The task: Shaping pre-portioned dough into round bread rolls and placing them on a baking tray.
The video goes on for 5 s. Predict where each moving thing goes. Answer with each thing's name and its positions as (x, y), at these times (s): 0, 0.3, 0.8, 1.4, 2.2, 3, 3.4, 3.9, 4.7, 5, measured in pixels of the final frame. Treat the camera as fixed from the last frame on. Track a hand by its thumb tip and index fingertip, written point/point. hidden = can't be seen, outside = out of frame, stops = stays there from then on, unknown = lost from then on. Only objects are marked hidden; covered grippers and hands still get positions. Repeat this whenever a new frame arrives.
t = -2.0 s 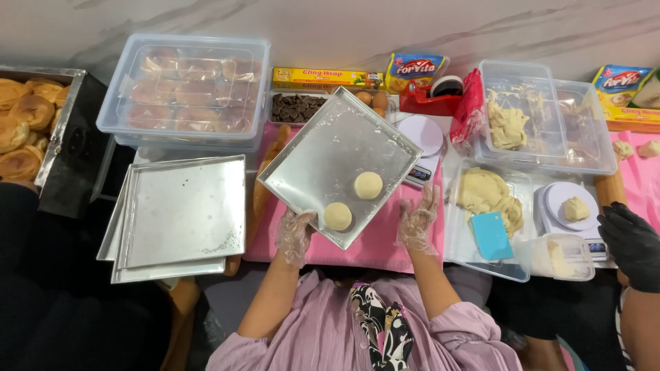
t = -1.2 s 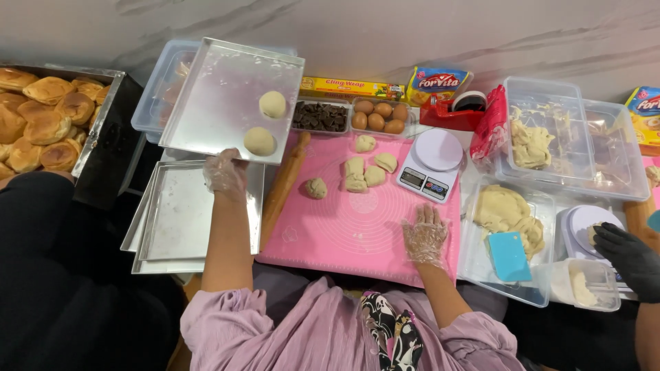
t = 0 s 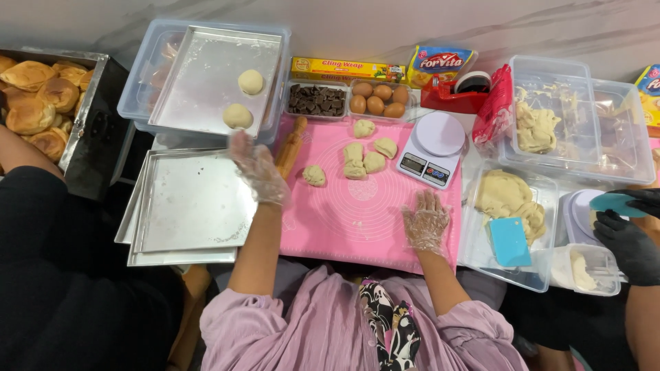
small piece of pale dough: (313, 175) (313, 175) (317, 175) (327, 189) (361, 218) (404, 207) (401, 204) (379, 201) (383, 193) (396, 193)
left hand: (268, 146)/(236, 138) (318, 192)/(301, 165) (327, 183)/(315, 161) (337, 193)/(325, 176) (316, 191)/(317, 177) stops
right hand: (404, 207)/(420, 192) (404, 208)/(419, 193) (405, 208)/(420, 192) (405, 209)/(420, 191) (373, 206)/(362, 205) (414, 201)/(422, 185) (391, 211)/(397, 193) (388, 203)/(380, 195) (386, 211)/(400, 184) (387, 199)/(395, 190)

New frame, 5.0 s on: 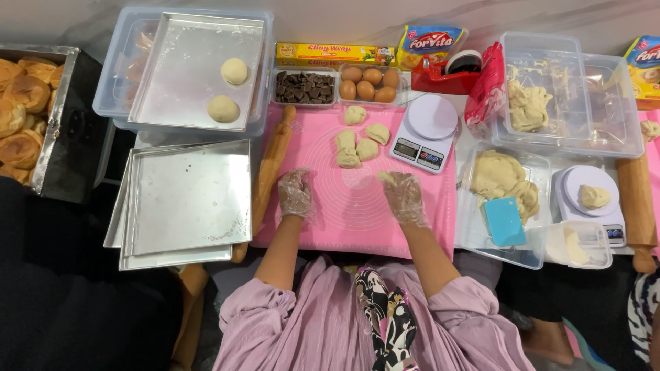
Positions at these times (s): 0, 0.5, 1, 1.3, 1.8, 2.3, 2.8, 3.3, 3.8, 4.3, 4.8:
small piece of pale dough: (389, 179) (371, 198) (377, 193) (377, 194) (378, 190) (372, 204) (373, 204) (374, 203) (373, 203) (377, 216) (365, 211)
right hand: (380, 185)/(388, 176) (356, 215)/(366, 186) (364, 225)/(368, 191) (362, 227)/(369, 193) (381, 183)/(382, 167) (371, 201)/(377, 194) (364, 233)/(364, 206) (374, 220)/(377, 192) (375, 206)/(377, 185) (377, 200)/(382, 187) (359, 216)/(363, 202)

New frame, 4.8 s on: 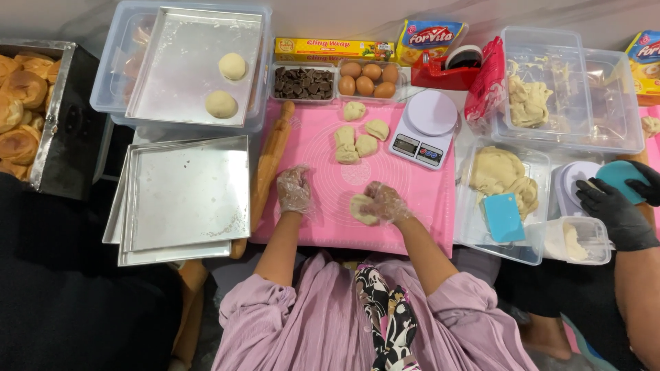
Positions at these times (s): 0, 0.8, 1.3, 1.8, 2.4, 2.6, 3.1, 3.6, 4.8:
small piece of pale dough: (364, 208) (370, 192) (376, 200) stops
wooden rolling pin: (265, 174) (265, 174) (265, 175) (273, 172) (339, 188) (344, 185) (348, 184) (347, 189) (348, 213)
left hand: (304, 178)/(309, 166) (305, 180)/(308, 164) (279, 177)/(260, 145) (288, 168)/(272, 148) (368, 182)/(369, 170) (359, 187)/(367, 176) (347, 191)/(340, 175) (345, 183)/(338, 179) (340, 227)/(342, 206)
right hand: (358, 213)/(362, 198) (360, 222)/(368, 187) (368, 210)/(394, 174) (375, 207)/(399, 176) (401, 184)/(397, 167) (392, 190)/(394, 171) (388, 194)/(389, 171) (386, 197)/(392, 177) (390, 226)/(397, 218)

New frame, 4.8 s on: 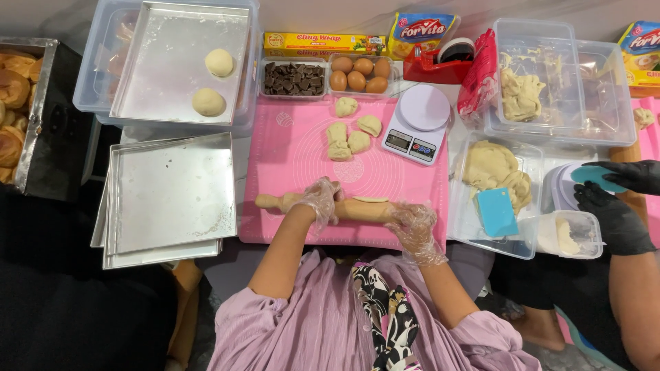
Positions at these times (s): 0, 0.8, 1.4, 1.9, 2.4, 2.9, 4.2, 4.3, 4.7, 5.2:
small piece of pale dough: (369, 205) (369, 205) (366, 190) (368, 196) (367, 196) (365, 192) (366, 192) (366, 192) (365, 190) (364, 200)
wooden rolling pin: (343, 208) (343, 188) (342, 182) (341, 180) (340, 173) (316, 153) (278, 164) stops
left hand: (336, 223)/(337, 202) (333, 206)/(336, 181) (333, 197)/(333, 173) (341, 198)/(330, 169) (335, 188)/(331, 161) (318, 172)/(303, 152) (284, 177)/(266, 156) (284, 175)/(267, 151) (311, 173)/(308, 163) (321, 180)/(313, 164)
right hand: (385, 222)/(392, 213) (390, 191)/(399, 176) (363, 187)/(365, 185) (359, 195)/(362, 197) (367, 218)/(367, 207) (362, 213)/(372, 183) (386, 195)/(393, 176) (387, 195)/(393, 177) (365, 193)/(375, 173) (362, 203)/(368, 188)

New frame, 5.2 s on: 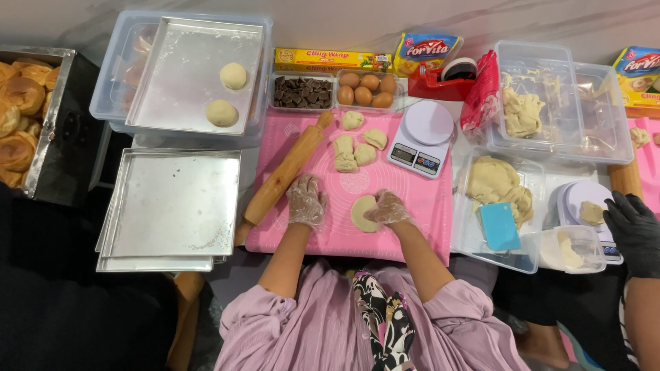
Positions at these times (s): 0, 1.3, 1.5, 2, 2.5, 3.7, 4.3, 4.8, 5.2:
small piece of pale dough: (367, 213) (383, 200) stops
small dark chocolate chunk: hidden hidden hidden hidden hidden hidden hidden (344, 119) (383, 198)
left hand: (325, 193)/(317, 177) (321, 192)/(318, 178) (321, 192)/(318, 177) (321, 192)/(318, 178) (322, 174)/(323, 176) (326, 102)/(326, 84) (310, 107)/(311, 105) (353, 123)/(353, 116) (389, 199)/(386, 193)
right hand: (365, 217)/(371, 202) (378, 224)/(389, 197) (369, 230)/(377, 202) (375, 217)/(386, 191) (412, 192)/(409, 181) stops

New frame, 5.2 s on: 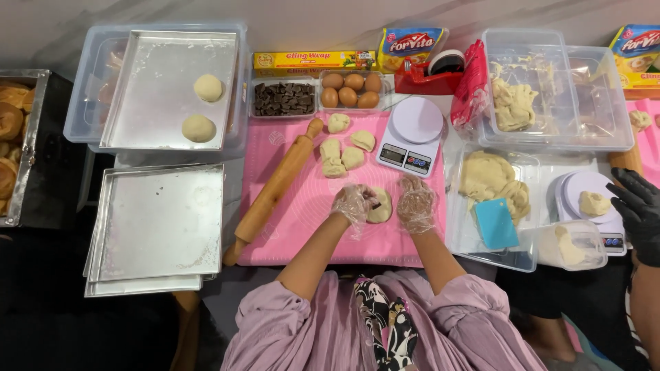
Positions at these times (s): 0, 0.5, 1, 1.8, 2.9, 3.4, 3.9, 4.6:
small piece of pale dough: (375, 204) (375, 204) (373, 201) (378, 219) (359, 205) stops
small dark chocolate chunk: (373, 202) (374, 203) (371, 201) hidden (363, 206) (359, 205) hidden hidden
left hand: (380, 203)/(377, 197) (361, 200)/(355, 190) (369, 202)/(367, 196) (376, 219)/(376, 214) (347, 200)/(360, 190) (344, 205)/(352, 191) (349, 211)/(356, 196) (354, 216)/(355, 194)
right hand: (406, 196)/(401, 182) (406, 195)/(401, 182) (373, 211)/(377, 186) (374, 221)/(377, 207) (354, 218)/(370, 184) (358, 213)/(366, 196) (362, 208)/(367, 205) (367, 218)/(372, 215)

